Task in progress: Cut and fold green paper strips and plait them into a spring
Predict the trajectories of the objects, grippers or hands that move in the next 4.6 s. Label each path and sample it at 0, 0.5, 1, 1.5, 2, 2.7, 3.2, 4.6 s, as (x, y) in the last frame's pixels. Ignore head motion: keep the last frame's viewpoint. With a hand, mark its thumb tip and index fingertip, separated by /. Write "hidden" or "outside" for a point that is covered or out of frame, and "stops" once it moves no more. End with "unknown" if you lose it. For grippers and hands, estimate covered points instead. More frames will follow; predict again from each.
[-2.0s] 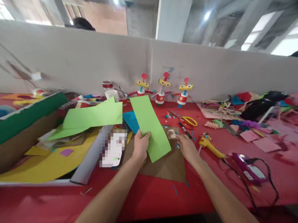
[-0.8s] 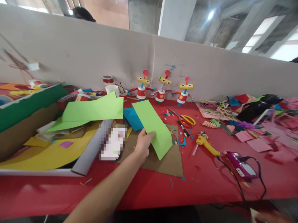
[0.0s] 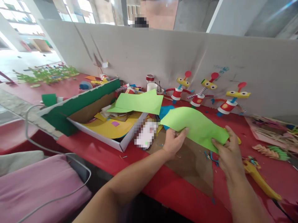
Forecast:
long green paper strip: (196, 125) (196, 135) (197, 146) (195, 171) (190, 167) stops
left hand: (190, 129)/(189, 125) (175, 130)/(168, 120) (147, 148)/(143, 135) (155, 162)/(167, 163) (141, 155)/(145, 153) (140, 150)/(135, 141) (142, 149)/(136, 138) (149, 157)/(147, 144)

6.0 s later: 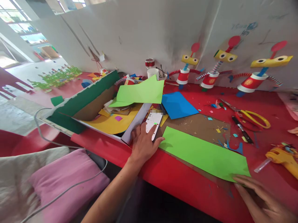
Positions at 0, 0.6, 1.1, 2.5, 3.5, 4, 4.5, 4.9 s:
left hand: (162, 137)/(156, 126) (150, 142)/(142, 132) (151, 141)/(142, 131) (157, 136)/(149, 125) (162, 135)/(155, 124) (163, 136)/(157, 126) (166, 147)/(161, 151) (173, 162)/(179, 148)

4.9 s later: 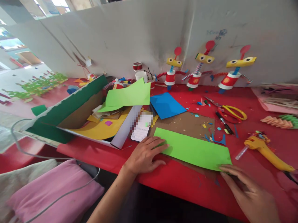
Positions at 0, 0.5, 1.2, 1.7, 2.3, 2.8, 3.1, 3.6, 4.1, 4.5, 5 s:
long green paper strip: (192, 151) (186, 154) (185, 154) (185, 152) (185, 153) (182, 152) (188, 153) (183, 151) (182, 150) (184, 149) (191, 123)
left hand: (164, 161)/(169, 146) (155, 151)/(162, 152) (156, 146)/(161, 143) (159, 140)/(161, 137) (161, 141)/(164, 138) (176, 165)/(176, 147) (176, 165)/(176, 147) (175, 166)/(175, 146) (177, 149)/(175, 144) (177, 149)/(178, 146) (200, 130)/(197, 120)
right hand: (224, 175)/(221, 169) (224, 179)/(221, 175) (231, 169)/(229, 168) (223, 158)/(224, 160) (223, 159)/(225, 156) (224, 166)/(218, 158) (197, 168)/(199, 154) (197, 174)/(197, 155) (218, 176)/(219, 159) (225, 174)/(230, 158) (196, 118)/(191, 117)

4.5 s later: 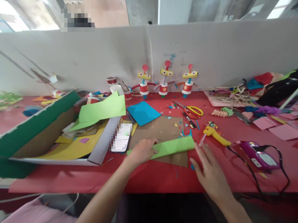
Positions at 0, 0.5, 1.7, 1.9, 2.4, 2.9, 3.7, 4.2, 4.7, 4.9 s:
long green paper strip: (163, 149) (163, 124) (149, 121) (158, 131) (151, 119) (137, 112) (139, 111) (140, 107) (143, 110) (142, 112)
red and yellow scissors: (189, 110) (189, 110) (189, 110) (189, 110) (189, 110) (189, 110) (189, 110) (189, 110) (185, 106) (183, 106)
left hand: (155, 150)/(156, 147) (166, 129)/(165, 122) (153, 117)/(153, 117) (135, 110)/(134, 110) (158, 119)/(159, 120) (145, 112)/(146, 113) (144, 113)/(143, 112) (148, 114)/(147, 113) stops
right hand: (192, 160)/(193, 145) (163, 120)/(161, 120) (160, 134)/(163, 138) (171, 138)/(176, 140) (162, 134)/(164, 137) (161, 133)/(165, 139) (187, 111)/(188, 111) (203, 99)/(208, 101) (191, 111)/(192, 108) (190, 113)/(190, 107)

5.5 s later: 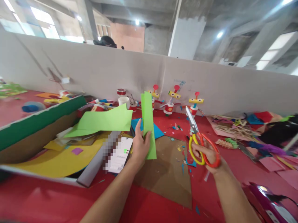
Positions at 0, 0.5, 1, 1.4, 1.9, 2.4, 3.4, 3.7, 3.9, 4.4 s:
long green paper strip: (149, 125) (120, 118) (163, 143) (168, 146) (140, 132) (142, 132) (153, 133) (151, 132) (153, 133) (153, 131)
red and yellow scissors: (198, 140) (195, 149) (188, 154) (187, 154) (178, 168) (177, 169) (180, 162) stops
left hand: (151, 133)/(140, 122) (131, 124)/(120, 117) (166, 146)/(157, 133) (173, 149)/(161, 133) (145, 128)/(134, 120) (145, 129)/(140, 122) (158, 140)/(151, 122) (157, 139)/(150, 121) (160, 142)/(152, 122) (161, 142)/(151, 120)
right hand: (192, 143)/(192, 142) (197, 149)/(185, 149) (177, 162)/(178, 148) (176, 159)/(178, 148) (187, 168)/(169, 169) (182, 166)/(167, 174) (188, 158)/(171, 169) (189, 158)/(173, 167) (188, 157)/(172, 167) (189, 156)/(175, 166)

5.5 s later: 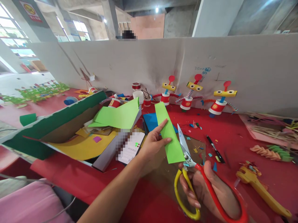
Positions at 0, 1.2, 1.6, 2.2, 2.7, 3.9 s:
long green paper strip: (168, 132) (167, 132) (172, 137) (167, 140) (171, 142) (172, 151)
left hand: (173, 139)/(167, 120) (171, 138)/(163, 117) (178, 144)/(169, 121) (169, 135)/(167, 123) (173, 139)/(166, 121) (174, 142)/(169, 121)
right hand: (204, 161)/(182, 169) (206, 161)/(184, 174) (205, 159)/(187, 176) (202, 161)/(180, 170) (204, 162)/(184, 171) (205, 161)/(189, 174)

